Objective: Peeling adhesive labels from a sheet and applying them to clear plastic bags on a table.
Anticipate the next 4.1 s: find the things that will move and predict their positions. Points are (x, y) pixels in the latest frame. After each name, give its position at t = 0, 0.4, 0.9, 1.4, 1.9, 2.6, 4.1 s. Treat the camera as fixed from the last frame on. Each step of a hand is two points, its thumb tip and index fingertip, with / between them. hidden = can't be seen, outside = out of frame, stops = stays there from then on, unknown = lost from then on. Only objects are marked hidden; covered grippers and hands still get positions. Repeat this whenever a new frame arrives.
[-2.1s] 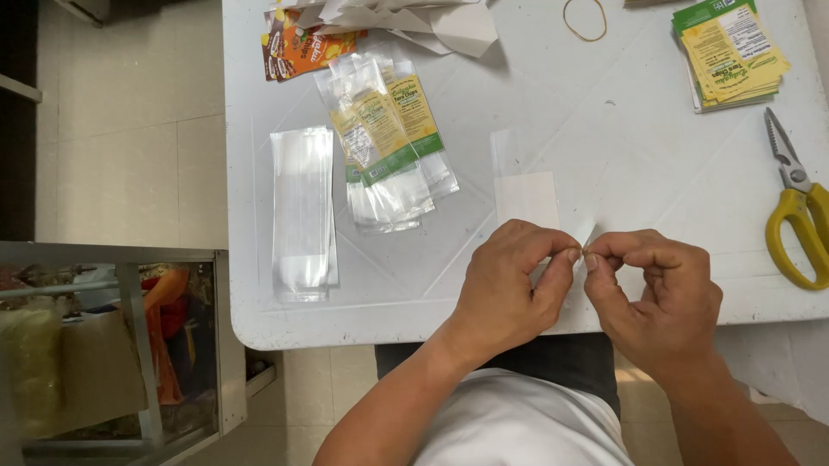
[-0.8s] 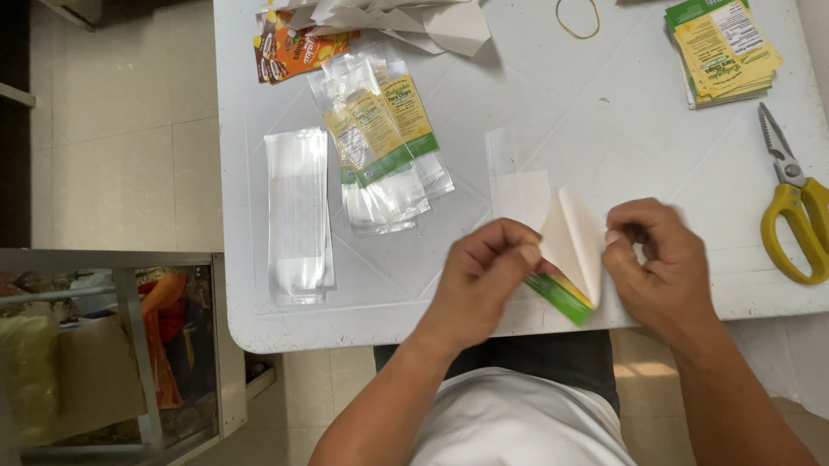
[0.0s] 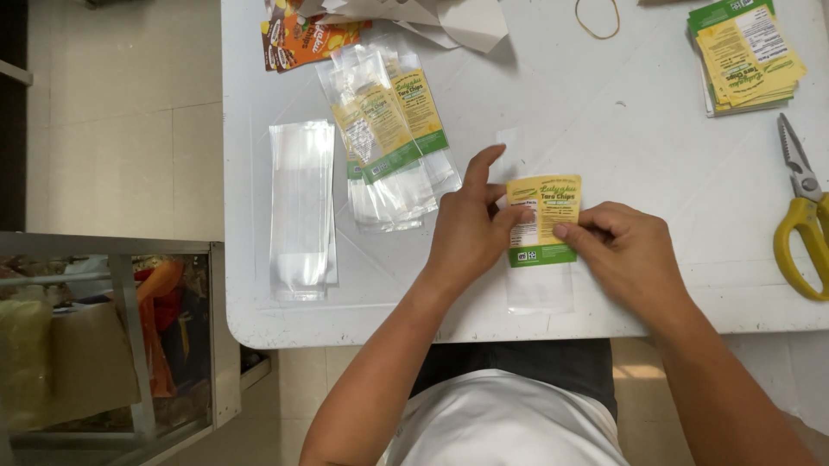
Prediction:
yellow and green label: (543, 220) (534, 214) (534, 214) (533, 215) (531, 216) (531, 217) (521, 240)
clear plastic bag: (539, 225) (534, 220) (534, 219) (533, 219) (531, 219) (531, 222) (521, 240)
left hand: (528, 211)/(504, 152) (507, 210)/(507, 182) (536, 235)/(519, 206) (534, 235)/(521, 203) (533, 235)/(519, 202) (535, 234)/(520, 199) (475, 345)/(475, 336)
right hand: (558, 229)/(558, 227) (550, 232)/(577, 239) (549, 235)/(579, 241) (549, 235)/(576, 240) (548, 234)/(575, 239) (532, 200)/(569, 179) (505, 258)/(528, 176)

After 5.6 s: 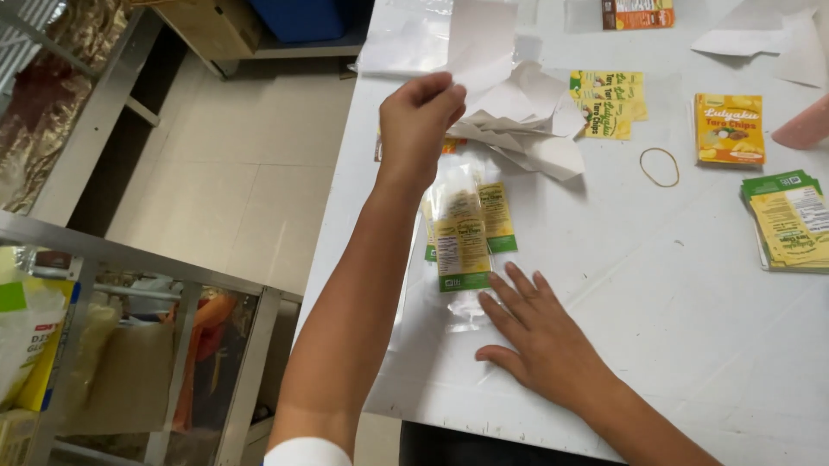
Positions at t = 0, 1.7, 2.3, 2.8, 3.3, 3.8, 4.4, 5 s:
yellow and green label: (790, 220) (786, 329) (643, 416) (587, 391) (590, 390) (589, 378) stops
left hand: (457, 92)/(448, 82) (565, 328)/(568, 298) (632, 398)/(625, 370) (610, 375)/(588, 369) (614, 385)/(585, 371) (611, 386)/(585, 372) (605, 379)/(583, 366) (612, 381)/(587, 369)
right hand: (478, 355)/(482, 300) outside (649, 373)/(649, 349) (616, 400)/(615, 377) (625, 399)/(638, 380) (624, 399)/(640, 385) (622, 395)/(647, 385) (626, 398)/(651, 388)

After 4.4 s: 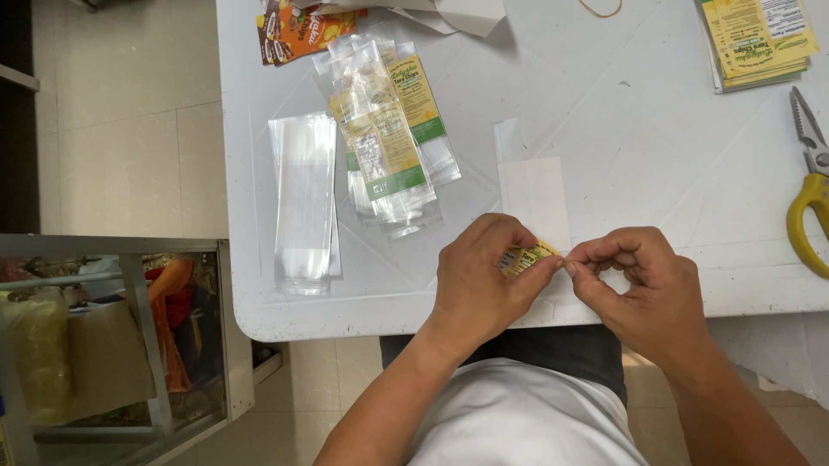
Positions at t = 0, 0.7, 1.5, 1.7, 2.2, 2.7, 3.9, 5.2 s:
yellow and green label: (526, 260) (531, 261) (536, 215) (533, 215) (531, 213) (531, 212) (558, 243) (533, 204)
left hand: (552, 258)/(528, 250) (559, 259)/(532, 253) (563, 261)/(565, 250) (563, 259)/(567, 255) (564, 258)/(562, 258) (559, 258)/(554, 264) (562, 251)/(574, 256) (520, 201)/(495, 172)
right hand: (573, 271)/(596, 255) (576, 272)/(600, 257) (588, 255)/(640, 239) (581, 258)/(586, 256) (580, 260)/(620, 253) (577, 262)/(618, 257) (566, 267)/(555, 254) (551, 212)/(568, 214)

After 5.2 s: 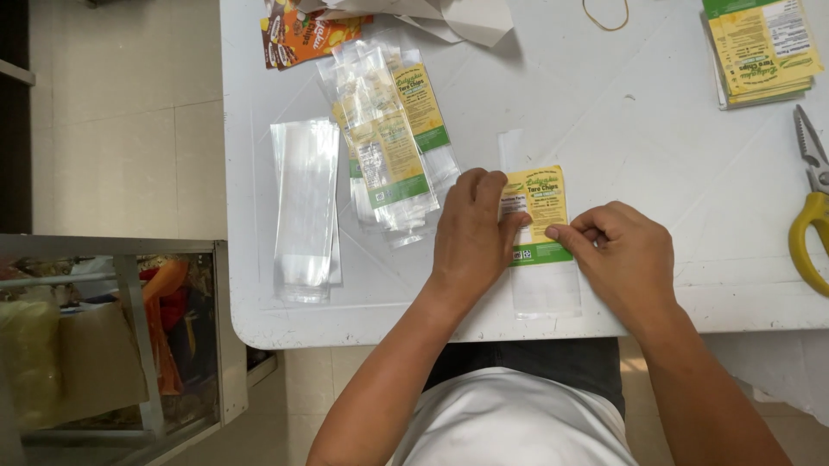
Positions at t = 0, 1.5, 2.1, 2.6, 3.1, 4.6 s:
left hand: (525, 213)/(500, 183) (521, 229)/(519, 221) (522, 229)/(522, 213) (522, 229)/(518, 215) (519, 232)/(508, 181) (529, 239)/(517, 234)

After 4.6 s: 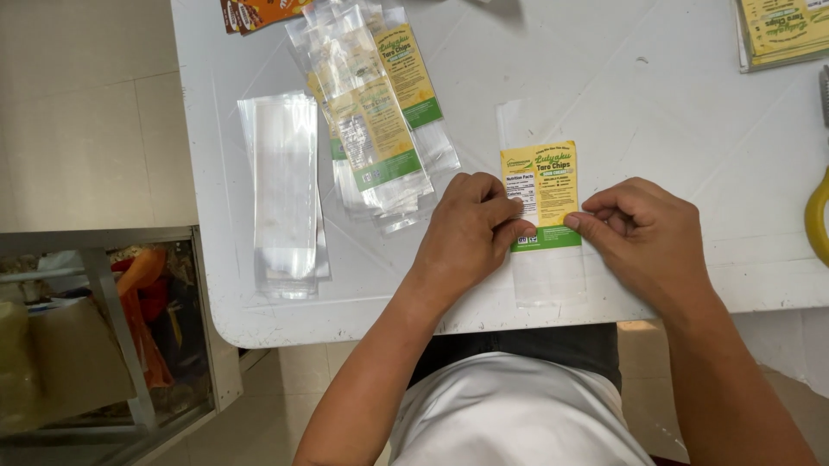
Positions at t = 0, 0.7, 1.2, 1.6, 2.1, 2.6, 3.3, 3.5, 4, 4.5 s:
yellow and green label: (541, 197) (539, 198) (542, 198) (540, 197) (540, 201) (548, 218) (586, 184) (578, 175) (552, 221) (526, 240)
clear plastic bag: (543, 205) (540, 205) (542, 204) (542, 203) (544, 203) (541, 210) (554, 212) (553, 210) (538, 208) (526, 239)
white backing paper: hidden hidden hidden hidden hidden hidden (543, 159) (535, 157) (437, 392) (442, 329)
left hand: (531, 225)/(518, 219) (531, 225)/(524, 202) (531, 224)/(526, 203) (530, 224)/(526, 202) (532, 224)/(522, 211) (497, 230)/(503, 169) (570, 202)/(501, 135) (564, 196)/(497, 135) (411, 405)/(374, 358) (415, 330)/(390, 299)
right hand: (572, 217)/(584, 215) (570, 218)/(586, 213) (571, 219)/(587, 216) (571, 218)/(587, 215) (554, 146)/(590, 152) (565, 181)/(560, 169) (586, 177)/(571, 172) (583, 174)/(565, 166) (528, 256)/(568, 180) (558, 335)/(562, 299)

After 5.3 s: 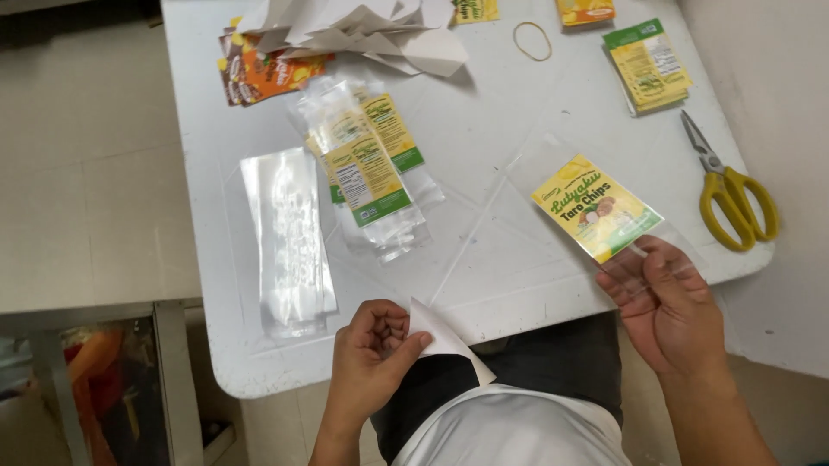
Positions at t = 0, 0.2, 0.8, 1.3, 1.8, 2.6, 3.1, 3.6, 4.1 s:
yellow and green label: (597, 211) (590, 188) (376, 138) (381, 145) stops
clear plastic bag: (595, 211) (591, 187) (380, 145) stops
white backing paper: (446, 339) (454, 339) (444, 336) outside hidden hidden hidden hidden hidden
yellow and green label: (646, 63) (646, 63) (646, 63) (646, 63) (646, 63) (647, 67) (661, 56) (572, 266) (531, 256)
clear plastic bag: (288, 241) (288, 241) (288, 241) (291, 236) (295, 230) (491, 209) (531, 230) (561, 211) (561, 211)
left hand: (426, 337)/(407, 320) (426, 336)/(400, 330) (414, 336)/(415, 324) (321, 21)/(300, 3) (309, 245)/(222, 217) (464, 201)/(454, 189) (507, 225)/(496, 214) (547, 261)/(581, 226) (566, 253)/(545, 261)
right hand: (652, 254)/(640, 245) (650, 237)/(638, 223) (383, 238)/(386, 185) (532, 261)/(529, 231) (532, 251)/(526, 223) (663, 77)/(701, 63) (703, 61)/(714, 64) (577, 247)/(568, 243) (569, 261)/(565, 240)

